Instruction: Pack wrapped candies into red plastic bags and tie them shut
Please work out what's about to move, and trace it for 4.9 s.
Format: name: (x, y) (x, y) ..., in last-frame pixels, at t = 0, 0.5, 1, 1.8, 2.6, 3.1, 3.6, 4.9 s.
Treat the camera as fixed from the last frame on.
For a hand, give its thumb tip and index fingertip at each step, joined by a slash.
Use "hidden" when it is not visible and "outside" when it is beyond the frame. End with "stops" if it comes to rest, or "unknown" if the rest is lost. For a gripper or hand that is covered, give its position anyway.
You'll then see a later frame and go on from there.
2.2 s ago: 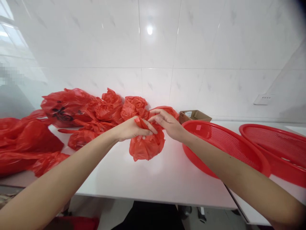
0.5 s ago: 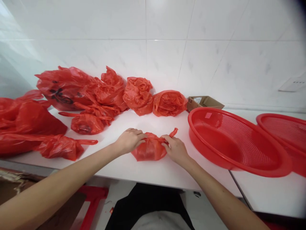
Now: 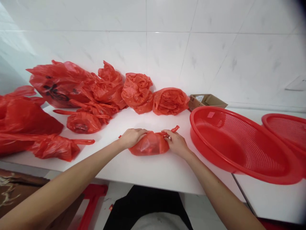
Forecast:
small red bag of candies: (149, 144) (150, 147) (150, 150) (151, 147) (150, 148) (152, 150) (153, 150) hidden
left hand: (146, 134)/(149, 133) (145, 138)/(146, 140) (142, 141)/(140, 144) (143, 136)/(148, 135) (142, 138)/(147, 134) (140, 141)/(145, 137) (146, 137)/(144, 132) unknown
right hand: (167, 137)/(162, 132) (168, 139)/(162, 130) (168, 141)/(161, 134) (160, 135)/(156, 134) (158, 136)/(155, 135) (164, 130)/(164, 131) (164, 133)/(166, 136) outside

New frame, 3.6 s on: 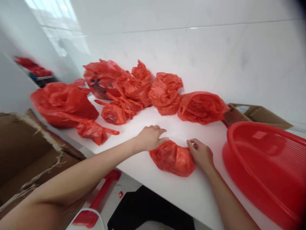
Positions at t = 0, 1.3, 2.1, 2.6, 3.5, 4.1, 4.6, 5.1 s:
small red bag of candies: (172, 158) hidden (40, 160) (35, 160) hidden hidden hidden hidden
small knotted red bag of candies: (92, 132) (92, 132) (92, 132) (92, 132) (32, 175) (44, 164) (51, 158) (52, 163)
right hand: (187, 142)/(188, 145) (46, 202)/(43, 195) (78, 197)/(75, 193) (77, 200)/(73, 193) (74, 200)/(69, 192) (76, 180)/(76, 189) unknown

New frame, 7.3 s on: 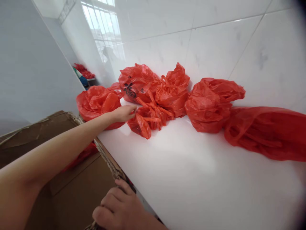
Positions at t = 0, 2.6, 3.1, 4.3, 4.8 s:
small knotted red bag of candies: (140, 123) (84, 151) hidden hidden hidden
small knotted red bag of candies: (154, 117) (154, 117) (154, 116) (87, 156) (86, 155)
left hand: (135, 116)/(135, 115) (90, 96)/(93, 88) (144, 114)/(147, 111) (90, 149)/(91, 147) unknown
right hand: outside/(98, 220) (94, 221)/(94, 216) (97, 224)/(97, 217) (102, 219)/(96, 213) (100, 223)/(95, 215)

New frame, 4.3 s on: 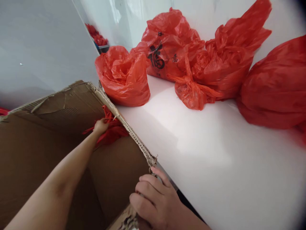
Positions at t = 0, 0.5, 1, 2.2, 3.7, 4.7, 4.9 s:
small knotted red bag of candies: (192, 93) (192, 93) (192, 93) (196, 96) (115, 136) (116, 140) (115, 137)
right hand: (140, 208)/(133, 199) (138, 211)/(132, 201) (131, 215)/(132, 201) (135, 214)/(134, 201) stops

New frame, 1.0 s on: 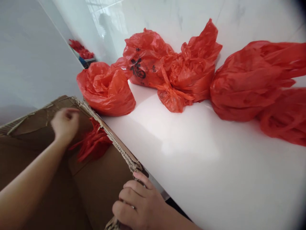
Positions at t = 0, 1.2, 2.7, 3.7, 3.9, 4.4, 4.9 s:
small knotted red bag of candies: (173, 98) (175, 101) (104, 148) (106, 152) (105, 149) (105, 152) hidden
left hand: (82, 113)/(85, 110) (168, 97)/(171, 98) (106, 150)/(107, 148) (110, 151)/(108, 149) (108, 150)/(106, 146) (124, 167)/(126, 164) unknown

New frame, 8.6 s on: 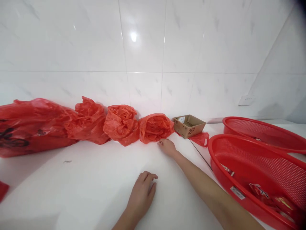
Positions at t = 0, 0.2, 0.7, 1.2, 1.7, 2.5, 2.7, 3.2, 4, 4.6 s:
red bag stuffed with spare bags: (156, 128) (157, 128) (163, 139) (164, 143) (161, 133) stops
empty red plastic bag: hidden hidden hidden hidden (195, 130) (149, 162) (148, 176) (171, 226) (190, 193) (190, 216)
left hand: (154, 184)/(159, 180) (154, 182)/(158, 179) (158, 171)/(156, 155) (161, 156)/(164, 140) (157, 135)/(160, 128) (132, 157)/(131, 156) (130, 172)/(131, 169) (142, 190)/(143, 195) (171, 189)/(169, 187) (156, 195)/(155, 185)
right hand: (159, 142)/(158, 141) (157, 140)/(156, 134) (160, 153)/(160, 150) (169, 148)/(168, 144) (194, 140)/(194, 143) (177, 147)/(185, 153) (176, 150)/(178, 151) (175, 212)/(183, 210) (180, 212)/(174, 185) (219, 151)/(221, 150)

